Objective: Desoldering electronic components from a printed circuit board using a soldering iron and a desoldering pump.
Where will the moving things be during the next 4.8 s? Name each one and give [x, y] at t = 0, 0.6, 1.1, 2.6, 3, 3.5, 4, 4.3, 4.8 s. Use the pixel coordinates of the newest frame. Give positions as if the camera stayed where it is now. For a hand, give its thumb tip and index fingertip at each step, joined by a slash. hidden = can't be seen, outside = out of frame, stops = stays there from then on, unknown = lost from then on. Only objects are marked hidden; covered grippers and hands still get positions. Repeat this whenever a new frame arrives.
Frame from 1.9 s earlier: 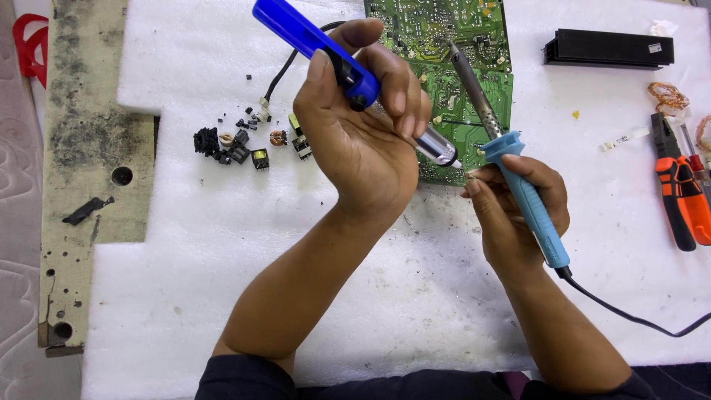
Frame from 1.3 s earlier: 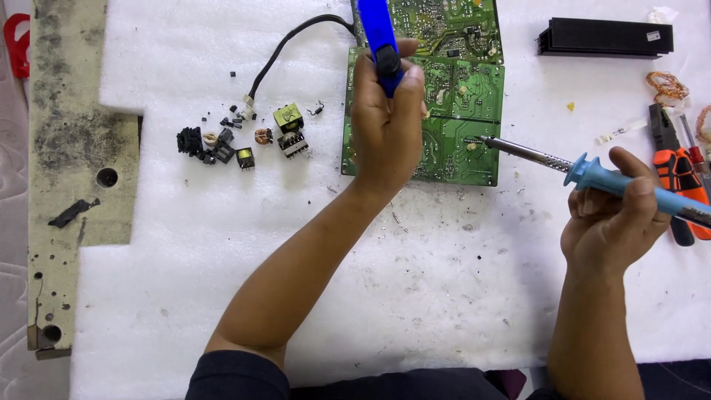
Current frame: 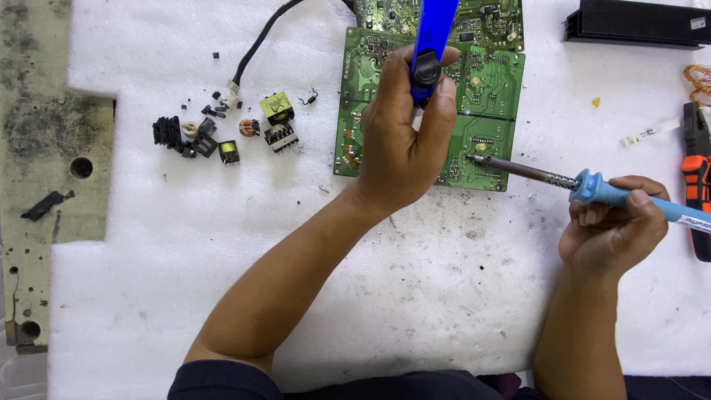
blue and silver desoldering pump: [425, 76] [427, 74] [429, 76] [413, 72] [418, 76] [431, 86] [434, 90] [437, 90] [472, 95]
soldering iron with light blue handle: [598, 190] [598, 192] [604, 191] [605, 174] [601, 187] [594, 195] [591, 196] [589, 196] [633, 182]
left hand: [447, 85]/[448, 60] [448, 87]/[449, 61] [448, 86]/[448, 63] [437, 85]/[426, 37] [443, 90]/[431, 40] [460, 98]/[450, 54] [464, 99]/[453, 55] [465, 100]/[457, 57] [498, 114]/[502, 78]
right hand: [633, 195]/[615, 190] [634, 196]/[613, 192] [643, 195]/[622, 193] [649, 172]/[631, 169] [641, 192]/[628, 184] [631, 204]/[620, 195] [628, 206]/[618, 197] [626, 208]/[619, 198] [684, 189]/[655, 185]

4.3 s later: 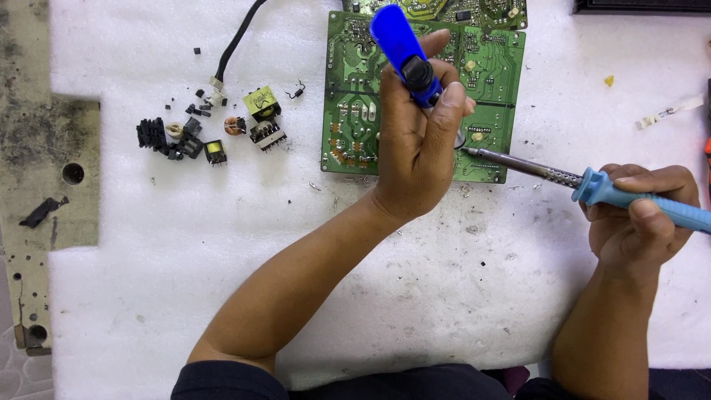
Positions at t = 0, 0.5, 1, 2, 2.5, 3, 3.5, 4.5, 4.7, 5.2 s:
blue and silver desoldering pump: [421, 82] [459, 87] [338, 57] [308, 20] [369, 33] [370, 36] [379, 34] [407, 74] [410, 74] [464, 93]
soldering iron with light blue handle: [598, 188] [647, 170] [617, 169] [618, 171] [607, 169] [605, 172] [597, 181] [590, 190] [590, 189] [671, 175]
left hand: [452, 92]/[442, 44] [489, 107]/[491, 66] [322, 15]/[356, 28] outside [401, 27]/outside [403, 31]/outside [404, 38]/outside [435, 77]/[421, 22] [440, 79]/[427, 24] [489, 109]/[490, 76]
right hand: [638, 200]/[630, 189] [704, 178]/[672, 174] [665, 168]/[638, 167] [670, 169]/[634, 161] [655, 169]/[622, 161] [649, 173]/[620, 165] [635, 188]/[614, 180] [621, 199]/[608, 187] [621, 200]/[608, 187] outside/[697, 173]

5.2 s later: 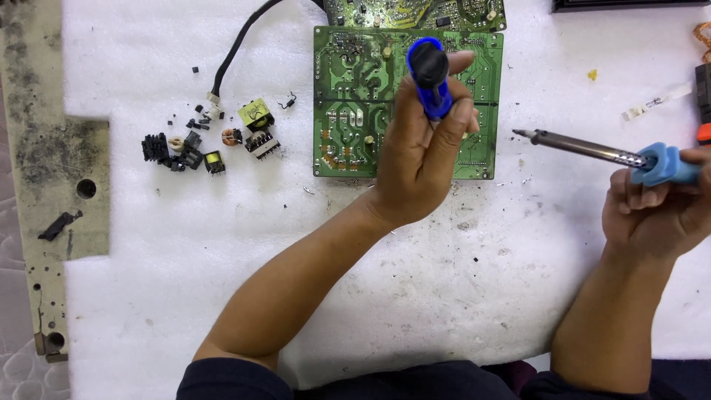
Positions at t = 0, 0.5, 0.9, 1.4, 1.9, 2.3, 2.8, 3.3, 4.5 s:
blue and silver desoldering pump: [434, 94] [298, 80] [294, 58] [305, 40] [366, 49] [302, 36] [283, 35] [333, 46] [340, 50]
soldering iron with light blue handle: [658, 164] [664, 130] [700, 34] [611, 48] [607, 63] [625, 72] [616, 137] [580, 198] [575, 196]
left hand: [459, 109]/[457, 78] [248, 30]/[330, 73] [279, 27]/[289, 13] [320, 32]/outside [394, 51]/outside [309, 17]/outside [285, 9]/outside [360, 45]/[343, 4] [367, 48]/[356, 27]
right hand: [705, 172]/[683, 161] outside/[688, 117] outside [660, 5]/[623, 35] [666, 19]/[626, 48] [695, 27]/[644, 55] [689, 120]/[646, 130] [627, 209]/[605, 195] [617, 205]/[595, 192]

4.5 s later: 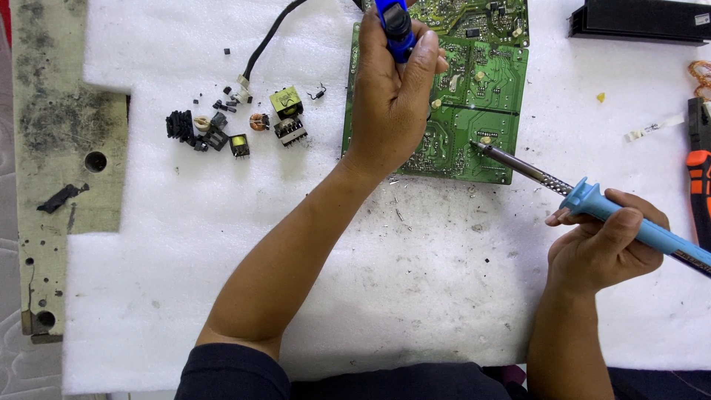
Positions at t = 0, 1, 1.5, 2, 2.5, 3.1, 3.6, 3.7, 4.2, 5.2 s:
blue and silver desoldering pump: [401, 42] [377, 39] [384, 44] [391, 41] [396, 42] [397, 40] [399, 41] [399, 38] [402, 38] [395, 35]
soldering iron with light blue handle: [592, 203] [594, 202] [592, 201] [586, 203] [584, 198] [580, 204] [581, 201] [581, 202] [587, 202] [576, 206]
left hand: [429, 43]/[419, 21] [401, 36]/[400, 22] [407, 42]/[406, 21] [416, 43]/[406, 9] [425, 46]/[411, 20] [425, 47]/[412, 24] [425, 42]/outside [424, 41]/outside [428, 42]/outside [420, 36]/outside
right hand: [634, 212]/[610, 201] [638, 213]/[611, 200] [635, 211]/[610, 199] [614, 199]/[610, 206] [603, 188]/[616, 202] [591, 196]/[606, 200] [593, 195]/[608, 199] [595, 197]/[608, 203] [604, 194]/[606, 208] [588, 202]/[603, 208]

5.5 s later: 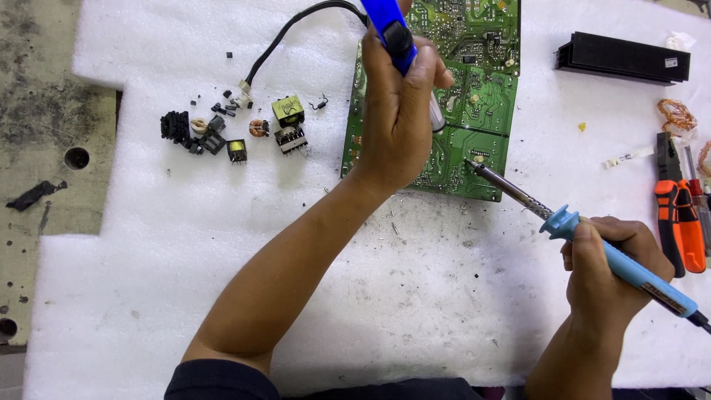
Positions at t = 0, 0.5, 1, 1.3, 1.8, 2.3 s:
blue and silver desoldering pump: [402, 53] [430, 67] [432, 72] [438, 70] [424, 65] [427, 66]
left hand: [422, 58]/[410, 9] [450, 76]/[441, 25] [450, 84]/[445, 31] [457, 80]/[450, 31] [444, 72]/[436, 25] [446, 73]/[441, 29]

